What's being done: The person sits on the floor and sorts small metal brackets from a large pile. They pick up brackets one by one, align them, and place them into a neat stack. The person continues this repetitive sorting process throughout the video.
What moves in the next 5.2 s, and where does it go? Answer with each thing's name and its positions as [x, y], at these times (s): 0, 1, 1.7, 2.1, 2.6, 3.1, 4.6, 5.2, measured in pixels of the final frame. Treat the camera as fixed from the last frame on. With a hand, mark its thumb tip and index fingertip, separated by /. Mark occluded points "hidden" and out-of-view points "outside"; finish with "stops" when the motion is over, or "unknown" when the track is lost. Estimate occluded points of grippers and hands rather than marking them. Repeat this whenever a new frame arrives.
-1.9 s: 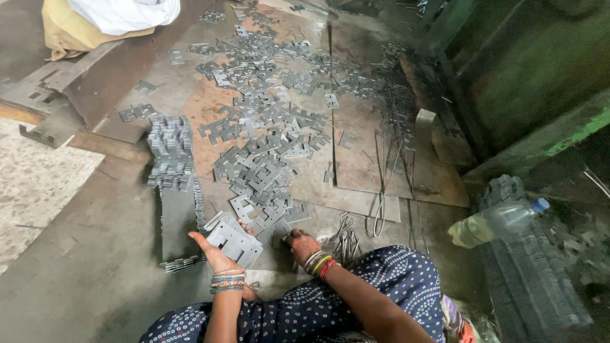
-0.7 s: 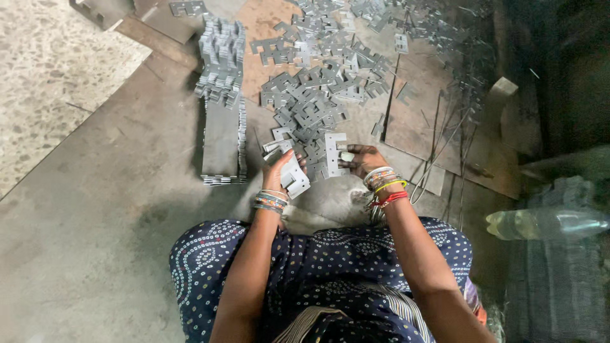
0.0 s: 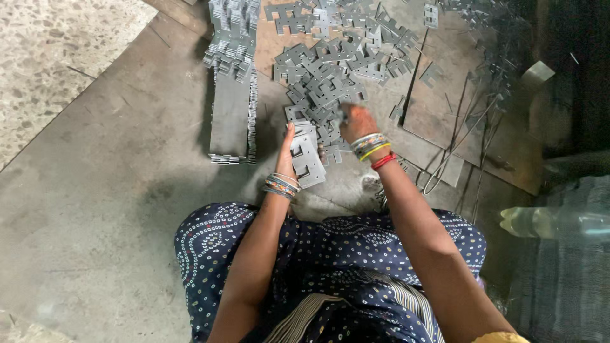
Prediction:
stack of E-shaped metal brackets: [306, 157] [289, 144] [297, 153] [293, 149] [289, 150] [289, 148] [294, 148] [295, 147]
E-shaped metal bracket: hidden hidden hidden [331, 148] [330, 163] [330, 170] [296, 147] hidden
E-shaped metal bracket: hidden hidden hidden [340, 136] [340, 136] [340, 136] [327, 128] [332, 141]
left hand: [287, 124]/[314, 136] [265, 117]/[291, 124] [283, 120]/[300, 128] [272, 119]/[301, 130] [258, 120]/[294, 127] [259, 120]/[293, 126] [278, 118]/[297, 126] [282, 120]/[288, 122]
right hand: [340, 122]/[332, 107] [342, 160]/[341, 143] [349, 148]/[337, 132] [331, 173]/[323, 154] [332, 179]/[337, 160] [333, 178]/[338, 162] [321, 142]/[324, 131] [338, 129]/[339, 127]

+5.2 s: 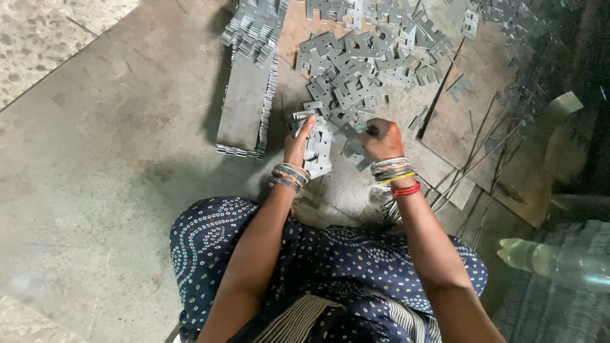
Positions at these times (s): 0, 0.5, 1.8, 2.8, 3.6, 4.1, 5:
stack of E-shaped metal brackets: [317, 149] [314, 145] [319, 142] [326, 149] [344, 174] [328, 154] [336, 155]
E-shaped metal bracket: [356, 147] [344, 139] hidden hidden hidden hidden hidden
left hand: [309, 118]/[313, 120] [304, 116]/[309, 116] [316, 117]/[322, 117] [336, 131]/[339, 133] [332, 186]/[337, 163] [327, 110]/[325, 129] [318, 110]/[331, 120]
right hand: [364, 135]/[366, 133] [362, 139]/[359, 128] [348, 167]/[341, 161] [369, 159]/[361, 145] [344, 191]/[361, 156] [339, 174]/[353, 148] [349, 175]/[358, 146]

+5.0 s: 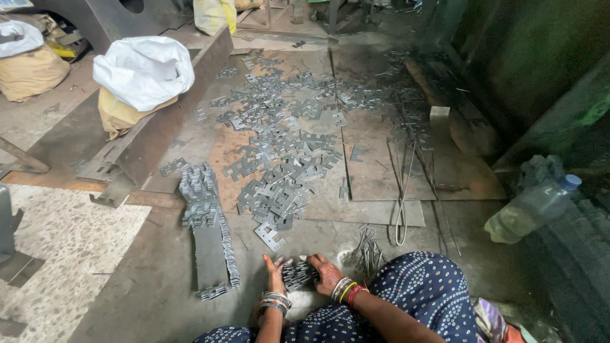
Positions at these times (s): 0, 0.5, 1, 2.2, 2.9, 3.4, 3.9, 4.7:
stack of E-shaped metal brackets: [299, 274] [297, 273] [302, 275] [305, 271] [309, 275] [313, 280] [310, 282] [274, 291]
left hand: [263, 255]/[285, 253] [271, 255]/[286, 250] [278, 254]/[292, 250] [287, 252]/[292, 251] [304, 273]/[296, 262] [306, 281]/[302, 268] [304, 287]/[299, 277] [185, 267]/[172, 277]
right hand: [318, 282]/[305, 257] [314, 288]/[307, 253] [316, 287]/[312, 251] [316, 285]/[316, 250] [323, 291]/[316, 256] [323, 292]/[312, 265] [324, 294]/[313, 271] [278, 295]/[279, 281]

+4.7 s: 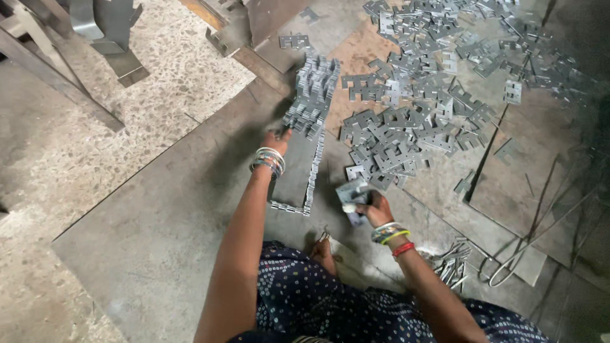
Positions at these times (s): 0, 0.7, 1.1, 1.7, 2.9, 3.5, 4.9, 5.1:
stack of E-shaped metal brackets: [355, 200] [297, 109] [301, 102] [304, 104] hidden hidden hidden hidden
stack of E-shaped metal brackets: hidden hidden hidden hidden [363, 218] [380, 213] [381, 203] [383, 204]
E-shaped metal bracket: hidden hidden hidden hidden [423, 208] [407, 209] hidden hidden
E-shaped metal bracket: hidden hidden hidden hidden hidden hidden [447, 218] [409, 208]
left hand: [293, 128]/[277, 129] [294, 82]/[284, 91] [278, 75]/[285, 81] [314, 100]/[287, 82] [356, 217]/[358, 207] [377, 195]/[376, 192] [384, 181]/[389, 182] [382, 182]/[387, 184]
right hand: [357, 206]/[363, 196] [294, 138]/[295, 112] [296, 117]/[331, 87] [364, 138]/[375, 118] [424, 221]/[437, 208] [429, 219]/[433, 204] [458, 223]/[463, 215] [445, 201]/[445, 197]

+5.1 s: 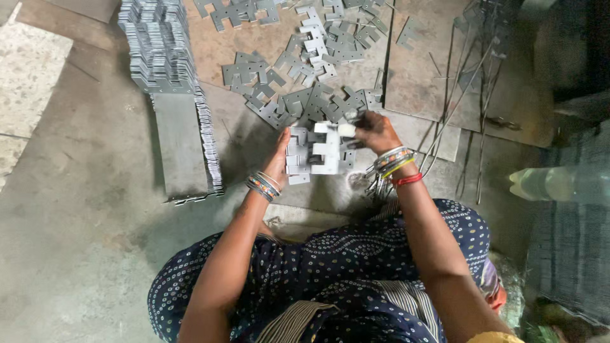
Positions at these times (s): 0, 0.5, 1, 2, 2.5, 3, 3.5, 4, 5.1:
stack of E-shaped metal brackets: [298, 156] [295, 156] [294, 156] [285, 155] [282, 152] [269, 144] [276, 154] [275, 145] [269, 135]
E-shaped metal bracket: hidden hidden hidden [320, 107] [307, 109] [291, 119] [277, 135] [275, 135] hidden
left hand: [289, 133]/[295, 130] [302, 154]/[295, 125] [302, 151]/[294, 126] [289, 142]/[290, 136] [286, 134]/[286, 131] [256, 121]/[268, 124] [256, 119]/[278, 125] [271, 126]/[279, 125] [253, 120]/[271, 116]
right hand: [358, 131]/[357, 124] [373, 124]/[380, 116] [361, 140]/[372, 129] [345, 116]/[334, 102] [333, 129]/[318, 109] [303, 129]/[298, 112] [306, 137]/[290, 133] [311, 150]/[303, 128] [300, 155]/[302, 140]

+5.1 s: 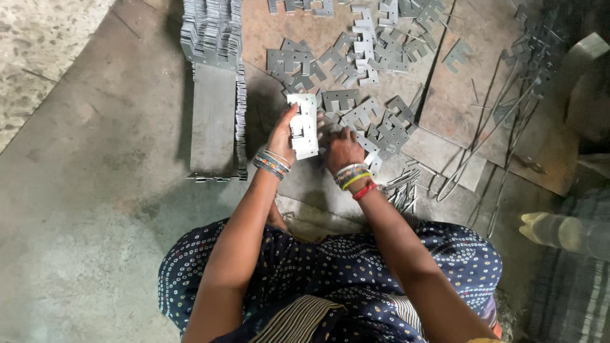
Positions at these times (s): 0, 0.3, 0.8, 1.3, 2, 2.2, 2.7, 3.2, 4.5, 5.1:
stack of E-shaped metal brackets: [303, 126] [301, 131] [304, 137] [303, 133] [306, 139] [307, 141] [308, 137] [305, 136] stops
E-shaped metal bracket: [329, 141] [334, 148] [334, 130] hidden hidden hidden hidden hidden hidden hidden
E-shaped metal bracket: hidden hidden hidden hidden hidden hidden [376, 134] [364, 143] [303, 132] hidden
left hand: [292, 108]/[308, 107] [285, 105]/[300, 98] [293, 103]/[313, 119] [285, 103]/[313, 115] [284, 106]/[318, 122] [290, 108]/[316, 125] [295, 107]/[320, 121] [283, 106]/[316, 118] [266, 105]/[310, 110] [281, 106]/[311, 116]
right hand: [327, 151]/[331, 137] [341, 154]/[341, 140] [352, 147]/[353, 131] [329, 165]/[331, 148] [356, 156]/[371, 143] [356, 150]/[360, 135] [375, 143]/[391, 135] [370, 147]/[376, 139] [347, 125]/[339, 108] [371, 154]/[391, 146]

